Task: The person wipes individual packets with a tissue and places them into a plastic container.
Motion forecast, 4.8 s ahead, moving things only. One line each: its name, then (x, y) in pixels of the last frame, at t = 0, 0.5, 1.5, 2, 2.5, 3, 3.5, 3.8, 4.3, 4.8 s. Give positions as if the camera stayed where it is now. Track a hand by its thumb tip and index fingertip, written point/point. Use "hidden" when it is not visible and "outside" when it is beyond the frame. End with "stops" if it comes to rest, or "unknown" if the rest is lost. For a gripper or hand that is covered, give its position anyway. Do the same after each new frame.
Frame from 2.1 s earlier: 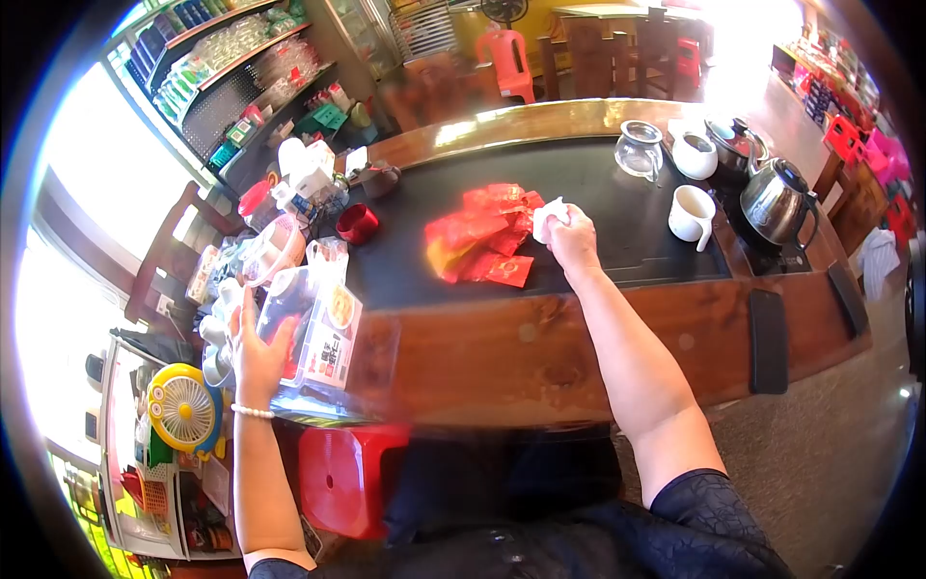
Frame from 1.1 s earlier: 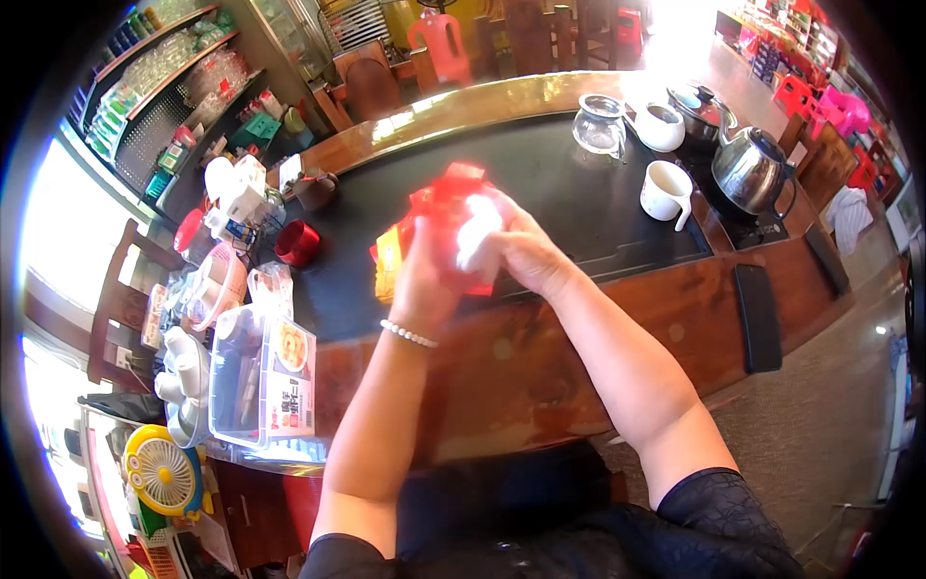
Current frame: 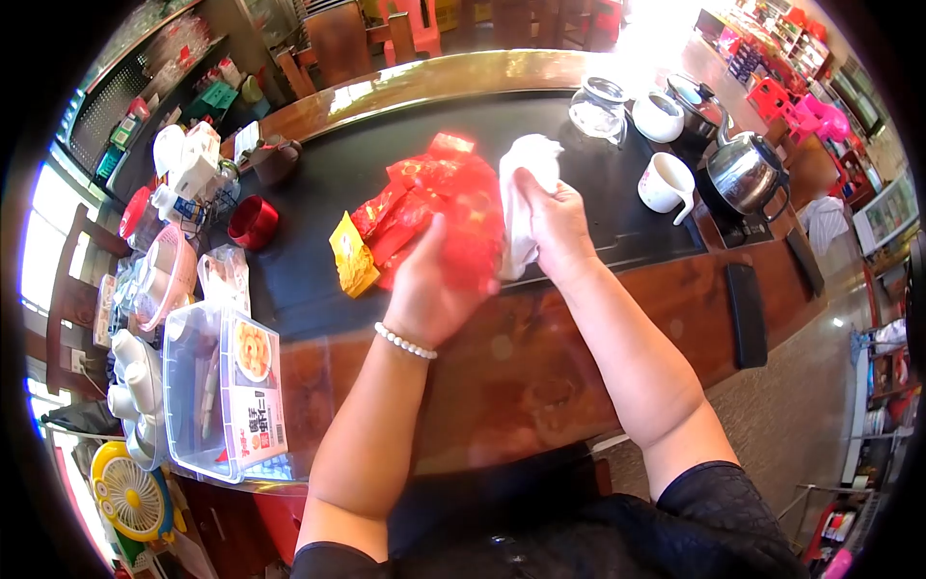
white tissue: (524, 188) (476, 238) (506, 209) (385, 224) (415, 228) (478, 242) (415, 232) (428, 223) (427, 246) (454, 255)
red foil tea packet: (472, 232) (452, 254) (434, 208) (419, 201) (404, 194) (431, 203) (440, 255) (448, 257) (441, 263) (458, 280)
left hand: (433, 215)/(480, 214) (427, 217)/(466, 200) (403, 217)/(430, 200) (399, 221)/(417, 215) (382, 215)/(416, 196) (403, 210)/(430, 193) (405, 218)/(425, 217) (430, 228)/(447, 228) (431, 232)/(453, 250) (443, 242)/(483, 237)
right hand: (517, 170)/(510, 176) (465, 219)/(453, 218) (486, 190)/(507, 174) (435, 263)/(410, 254) (466, 240)/(449, 237) (457, 233)/(452, 212) (447, 253)/(433, 244) (459, 236)/(454, 228) (451, 230)/(447, 214) (459, 215)/(461, 201)

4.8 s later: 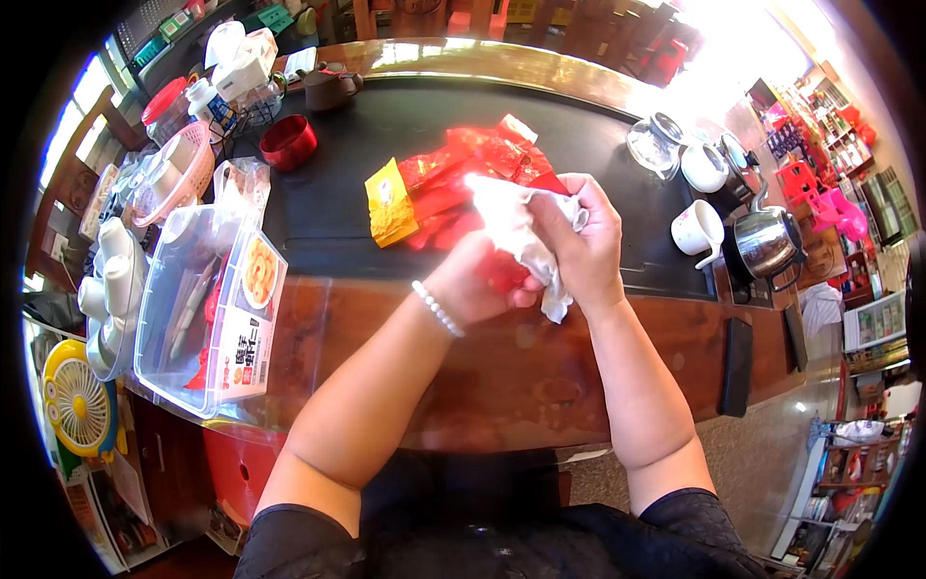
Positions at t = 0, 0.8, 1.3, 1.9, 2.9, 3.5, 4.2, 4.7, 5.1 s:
white tissue: (518, 232) (601, 175) (554, 198) (540, 206) (520, 200) (523, 184) (514, 216) (511, 211) (521, 258)
red foil tea packet: (509, 258) (536, 222) (538, 243) (526, 232) (473, 175) (502, 199) (474, 175) (480, 186) (480, 193)
left hand: (507, 216)/(546, 224) (511, 198)/(550, 206) (533, 213)/(558, 225) (501, 198)/(533, 194) (449, 173)/(503, 169) (484, 178)/(516, 178) (464, 168)/(493, 161) (476, 176)/(495, 170) (459, 167)/(490, 173)
right hand: (538, 195)/(539, 183) (628, 171)/(620, 165) (556, 184)/(548, 171) (533, 197)/(539, 154) (489, 252)/(473, 253) (532, 209)/(520, 201) (528, 226)/(516, 221) (518, 228)/(510, 222) (518, 243)/(514, 234)

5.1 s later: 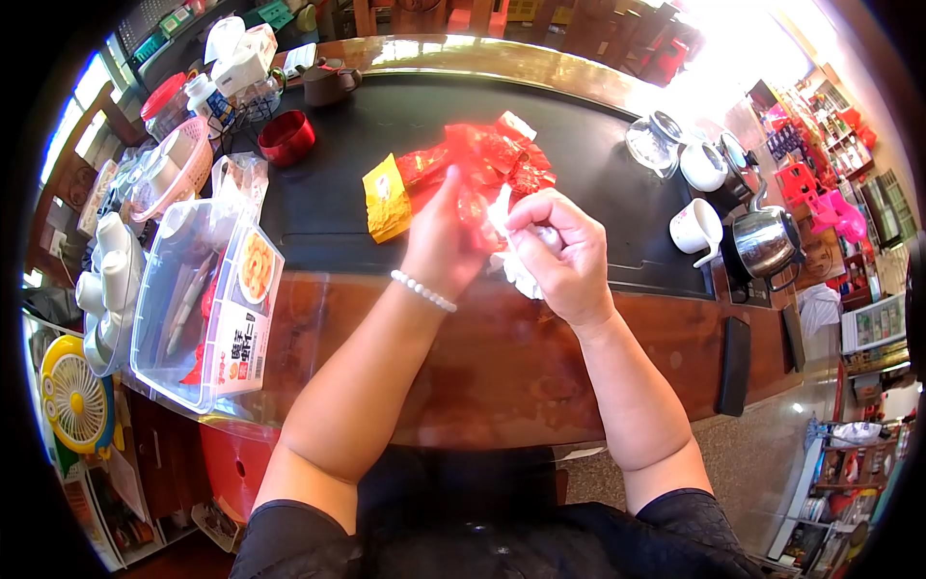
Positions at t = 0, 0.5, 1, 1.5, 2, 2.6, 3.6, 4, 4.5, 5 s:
white tissue: (518, 253) (546, 203) (552, 184) (523, 196) (535, 202) (516, 208) (571, 189) (546, 192) (507, 251) (559, 196)
red foil tea packet: (477, 188) (507, 236) (520, 221) (516, 223) (512, 194) (520, 184) (533, 223) (515, 219) (496, 184) (529, 223)
left hand: (457, 162)/(488, 168) (510, 206)/(530, 232) (496, 183)/(525, 187) (491, 188)/(526, 188) (474, 178)/(517, 169) (481, 182)/(515, 176) (511, 195)/(536, 192) (490, 185)/(524, 179) (464, 176)/(514, 178) (513, 191)/(540, 190)
right hand: (515, 238)/(511, 230) (542, 195)/(544, 176) (563, 176)/(558, 170) (538, 195)/(535, 188) (536, 204)/(541, 198) (518, 212)/(520, 209) (579, 181)/(580, 183) (559, 183)/(563, 183) (489, 247)/(489, 244) (568, 184)/(575, 180)

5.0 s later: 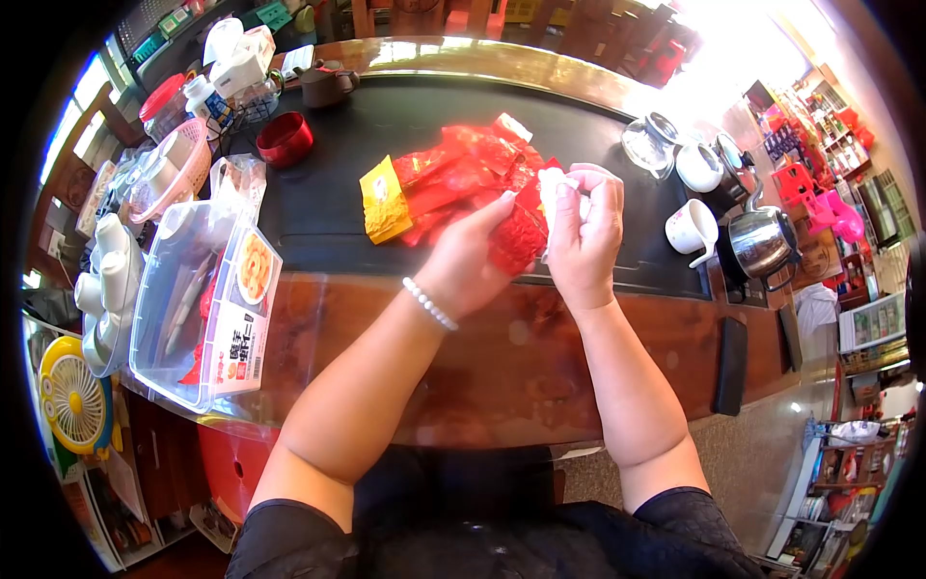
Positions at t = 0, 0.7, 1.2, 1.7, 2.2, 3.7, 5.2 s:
white tissue: (554, 197) (566, 210) (548, 246) (541, 251) (534, 256) (536, 195) (562, 187)
red foil tea packet: (525, 224) (527, 225) (490, 180) (424, 174) (206, 296) stops
red foil tea packet: hidden hidden (507, 244) (493, 225) (513, 209) (514, 224) (509, 215)
left hand: (508, 193)/(535, 191) (507, 199)/(528, 196) (453, 165)/(489, 164) (406, 184)/(408, 163) (134, 230)/(129, 204) (496, 190)/(536, 177) (485, 188)/(518, 182)
right hand: (563, 185)/(570, 181) (583, 170)/(580, 167) (535, 196)/(536, 195) (512, 238)/(515, 227) (531, 202)/(525, 191) (552, 202)/(541, 181) (559, 178)/(573, 162)

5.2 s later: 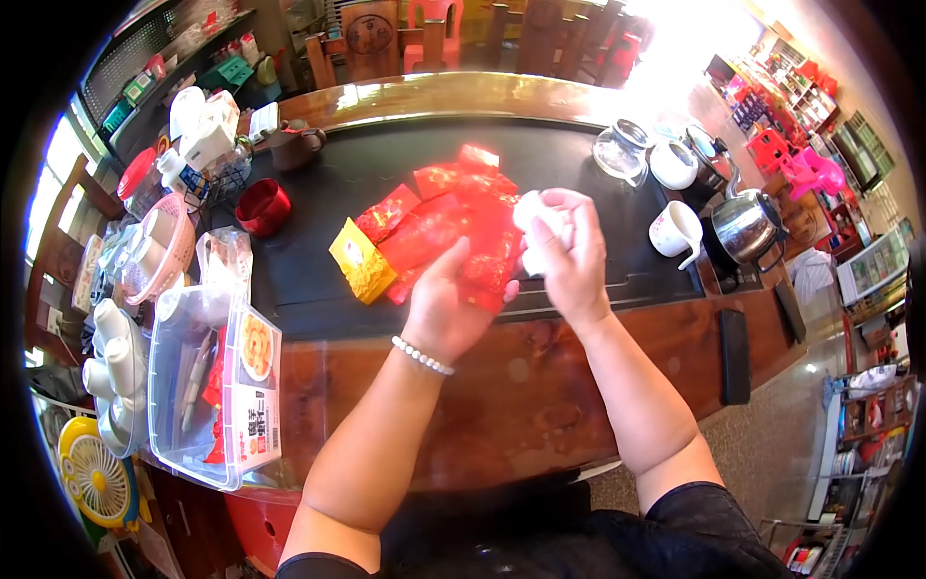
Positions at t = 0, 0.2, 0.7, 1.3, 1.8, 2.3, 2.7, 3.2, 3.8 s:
white tissue: (538, 226) (530, 232) (514, 254) (490, 274) (475, 288) (516, 250) (479, 304) (515, 265) (525, 255)
red foil tea packet: (492, 261) (494, 266) (483, 273) (481, 252) (468, 238) (479, 250) (453, 245) (489, 285) (494, 284)
left hand: (464, 238)/(496, 225) (465, 240)/(494, 227) (462, 241)/(492, 229) (472, 254)/(483, 222) (444, 243)/(475, 224) (465, 233)/(483, 219) (440, 232)/(472, 227) (487, 261)/(504, 276) (482, 247)/(506, 244)
right hand: (535, 218)/(546, 198) (523, 231)/(533, 220) (507, 246)/(514, 237) (493, 283)/(481, 274) (486, 295)/(466, 293) (526, 231)/(527, 220) (484, 299)/(478, 285) (518, 231)/(528, 210) (531, 227)/(536, 214)

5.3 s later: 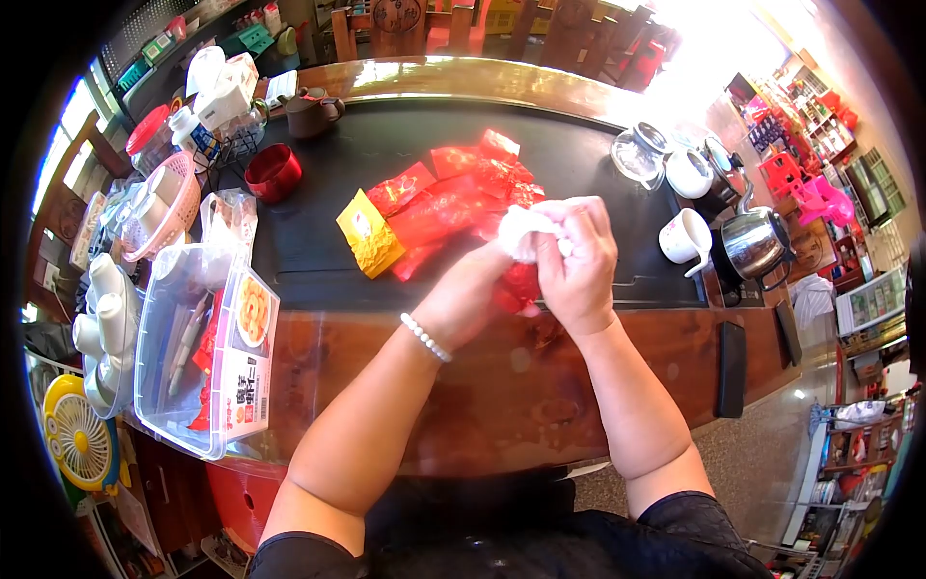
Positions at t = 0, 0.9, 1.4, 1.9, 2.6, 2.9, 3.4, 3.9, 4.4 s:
white tissue: (527, 232) (511, 240) (497, 258) (519, 207) (475, 297) (479, 273) (535, 246) (569, 226) (549, 225)
red foil tea packet: (519, 282) (489, 269) (478, 227) (495, 256) (460, 221) (485, 219) (501, 250) (500, 234) (520, 269)
left hand: (511, 234)/(540, 235) (476, 220)/(511, 221) (454, 209)/(498, 202) (475, 214)/(499, 205) (434, 203)/(470, 205) (467, 202)/(498, 213) (495, 223)/(500, 218) (510, 254)/(507, 213) (533, 289)/(548, 237)
right hand: (547, 227)/(543, 213) (516, 252)/(504, 235) (510, 265)/(499, 261) (534, 235)/(522, 210) (511, 302)/(492, 309) (494, 276)/(495, 261) (536, 227)/(529, 208) (587, 205)/(592, 187) (553, 225)/(556, 203)

